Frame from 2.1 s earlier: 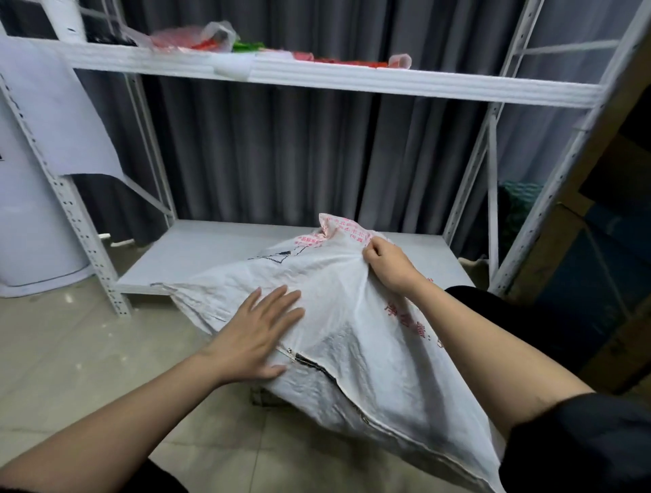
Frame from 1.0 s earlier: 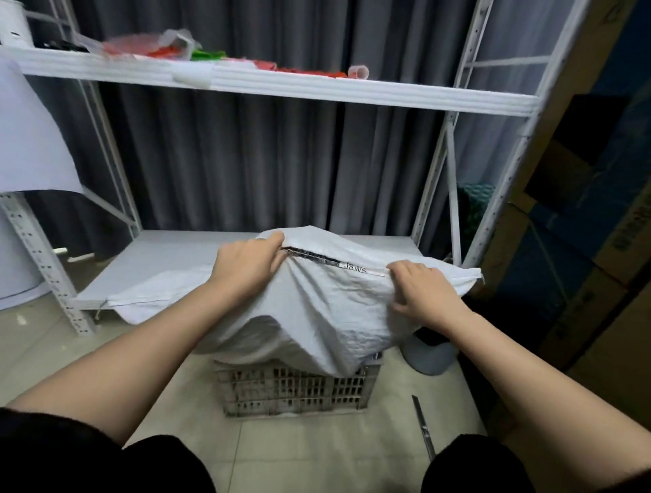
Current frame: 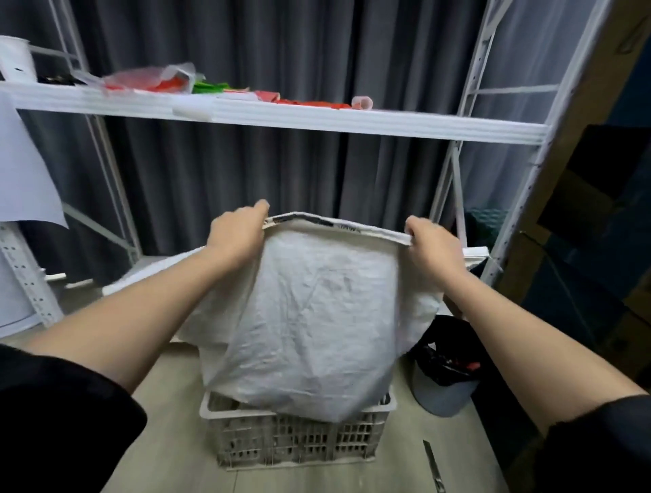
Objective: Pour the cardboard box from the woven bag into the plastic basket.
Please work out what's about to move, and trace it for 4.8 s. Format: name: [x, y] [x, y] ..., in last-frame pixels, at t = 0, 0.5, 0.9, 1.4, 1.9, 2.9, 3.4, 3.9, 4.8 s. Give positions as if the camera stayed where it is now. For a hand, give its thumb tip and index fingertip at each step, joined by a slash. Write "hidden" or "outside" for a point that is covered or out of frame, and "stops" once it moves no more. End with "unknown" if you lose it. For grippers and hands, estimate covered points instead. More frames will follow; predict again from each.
white woven bag: [310, 315] [308, 325] [308, 344] [315, 340] [310, 340] [323, 340] [320, 346] [304, 284] [320, 308]
left hand: [253, 225]/[257, 218] [251, 240]/[258, 235] [298, 301]/[291, 306] [306, 346]/[309, 346] [293, 328]/[300, 308] [264, 334]/[285, 320] [285, 360]/[294, 307] [256, 216]/[257, 210] [275, 248]/[279, 249]
right hand: [417, 243]/[410, 242] [396, 268]/[400, 267] [372, 312]/[370, 279] [344, 330]/[345, 297] [335, 310]/[332, 304] [345, 295]/[354, 254] [358, 319]/[355, 307] [349, 222]/[350, 204] [372, 237]/[371, 229]

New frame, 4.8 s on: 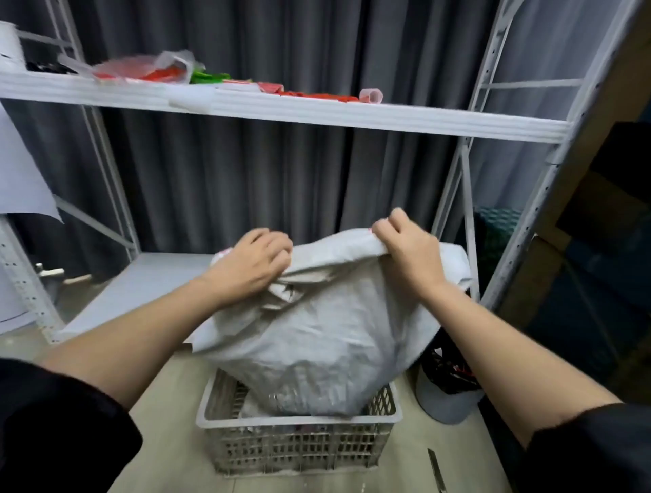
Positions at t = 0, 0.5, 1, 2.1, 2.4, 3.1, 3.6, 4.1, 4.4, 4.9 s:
white woven bag: [325, 320] [329, 342] [322, 351] [316, 330] [308, 288] [319, 299] [329, 309] [309, 322] [302, 335] [305, 347]
left hand: [276, 254]/[281, 255] [305, 329]/[296, 274] [311, 340]/[310, 296] [266, 283]/[263, 276] [262, 212]/[261, 210] [236, 223]/[247, 211] [236, 268]/[233, 253] [248, 286]/[240, 259] [265, 295]/[241, 302] [264, 353]/[280, 281]
right hand: [382, 243]/[382, 234] [374, 272]/[371, 264] [359, 329]/[351, 311] [359, 257]/[354, 249] [388, 211]/[385, 201] [391, 210]/[386, 203] [406, 234]/[395, 212] [371, 326]/[358, 282] [359, 332]/[353, 311] [358, 366]/[368, 313]

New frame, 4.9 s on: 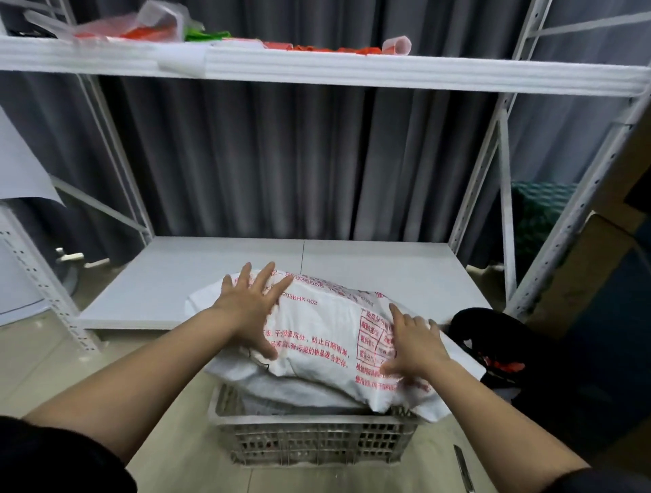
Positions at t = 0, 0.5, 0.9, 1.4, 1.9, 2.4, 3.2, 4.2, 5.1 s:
white woven bag: [320, 346] [325, 342] [302, 324] [304, 277] [315, 299] [316, 308] [320, 315] [334, 285] [311, 299]
left hand: [274, 354]/[290, 271] [257, 295]/[259, 273] [251, 238]/[256, 226] [203, 187]/[203, 167] [207, 231]/[212, 213] [219, 311]/[209, 289] [278, 273]/[288, 263] [259, 187]/[262, 166] [236, 190]/[246, 190]
right hand: [381, 367]/[392, 306] [386, 292]/[389, 285] [385, 329]/[412, 280] [425, 201]/[424, 191] [419, 249]/[418, 226] [369, 309]/[378, 229] [369, 320]/[378, 237] [408, 231]/[403, 189] [355, 263]/[362, 219]

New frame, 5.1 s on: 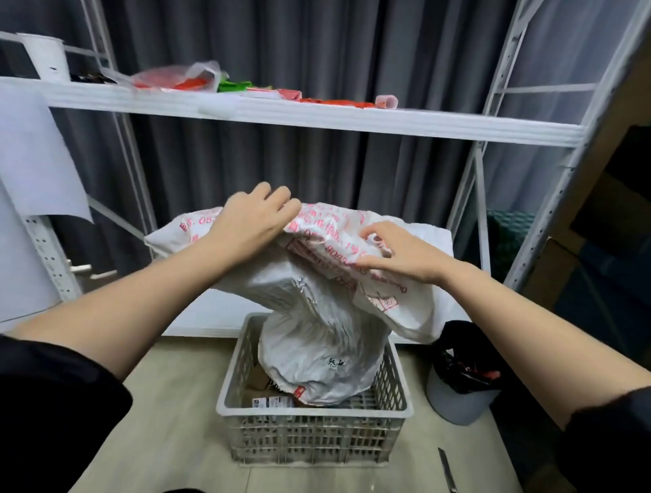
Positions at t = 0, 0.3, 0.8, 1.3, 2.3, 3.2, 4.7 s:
white woven bag: [320, 290] [325, 306] [349, 302] [337, 254] [337, 262] [342, 311] [272, 215]
left hand: [270, 208]/[276, 209] [300, 244]/[309, 243] [295, 310]/[299, 228] [285, 162]/[275, 151] [235, 166]/[240, 136] [307, 275]/[306, 254] [185, 108]/[197, 87]
right hand: [353, 262]/[359, 233] [340, 305]/[344, 246] [382, 248]/[394, 251] [391, 187]/[397, 188] [375, 207]/[381, 178] [356, 287]/[346, 252] [377, 182]/[395, 159]

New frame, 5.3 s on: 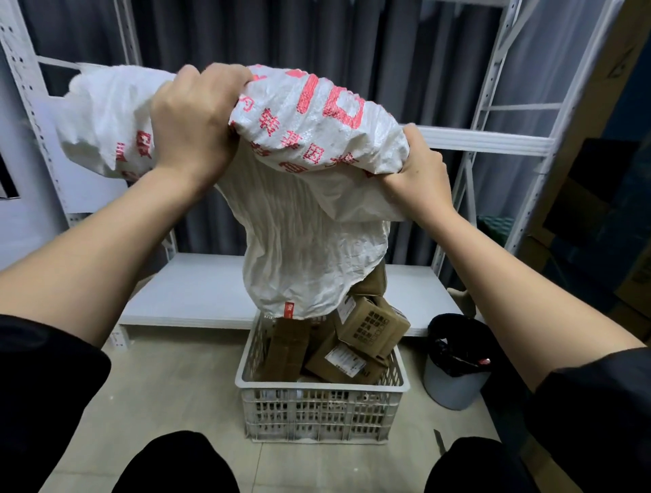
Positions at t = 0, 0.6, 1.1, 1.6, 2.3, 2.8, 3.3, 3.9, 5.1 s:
white woven bag: [285, 178] [253, 158] [196, 183] [133, 314] [192, 380] [196, 414] [171, 401] stops
small taped cardboard box: [372, 280] [372, 280] [372, 280] [372, 280] [372, 280] [372, 280] [289, 259] [286, 256] [342, 321]
left hand: [227, 97]/[238, 82] [206, 65]/[221, 57] [179, 96]/[195, 98] [134, 218]/[140, 202] [176, 311]/[170, 295] [245, 323]/[244, 326] [282, 287]/[271, 280] [274, 278]/[268, 275] [323, 340]/[313, 328]
right hand: [377, 159]/[382, 147] [359, 159]/[369, 143] [320, 203]/[335, 170] [320, 252]/[326, 227] [305, 299]/[308, 281] [304, 293]/[312, 282] [305, 287]/[318, 286] [304, 280]/[311, 277] [360, 332]/[371, 333]

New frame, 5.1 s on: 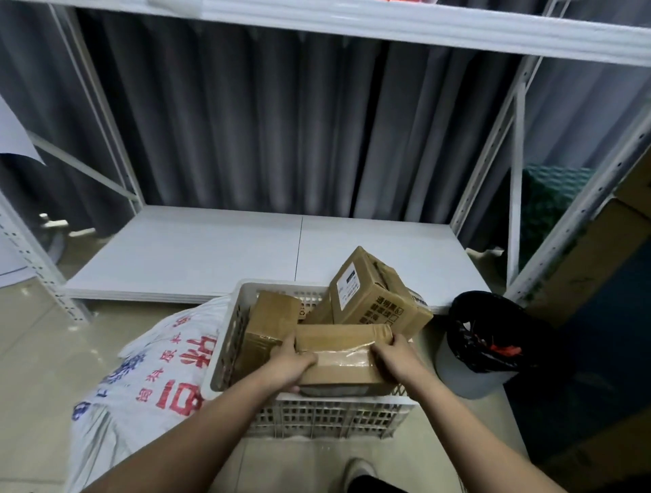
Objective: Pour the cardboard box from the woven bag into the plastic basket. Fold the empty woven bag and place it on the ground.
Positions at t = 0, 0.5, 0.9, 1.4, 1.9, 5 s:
white woven bag: [153, 386] [153, 386] [153, 386] [153, 386] [161, 403] [351, 286]
small taped cardboard box: [343, 358] [336, 354] [317, 355] [300, 352] [296, 348] hidden
left hand: [316, 353]/[302, 329] [315, 356]/[301, 335] [298, 362]/[274, 341] [277, 375]/[273, 365] [185, 407]/[159, 401] [82, 126]/[75, 110]
right hand: [368, 341]/[382, 336] [361, 349]/[377, 332] [347, 344]/[357, 330] [325, 379]/[339, 374] [256, 401]/[264, 403] outside/[538, 52]

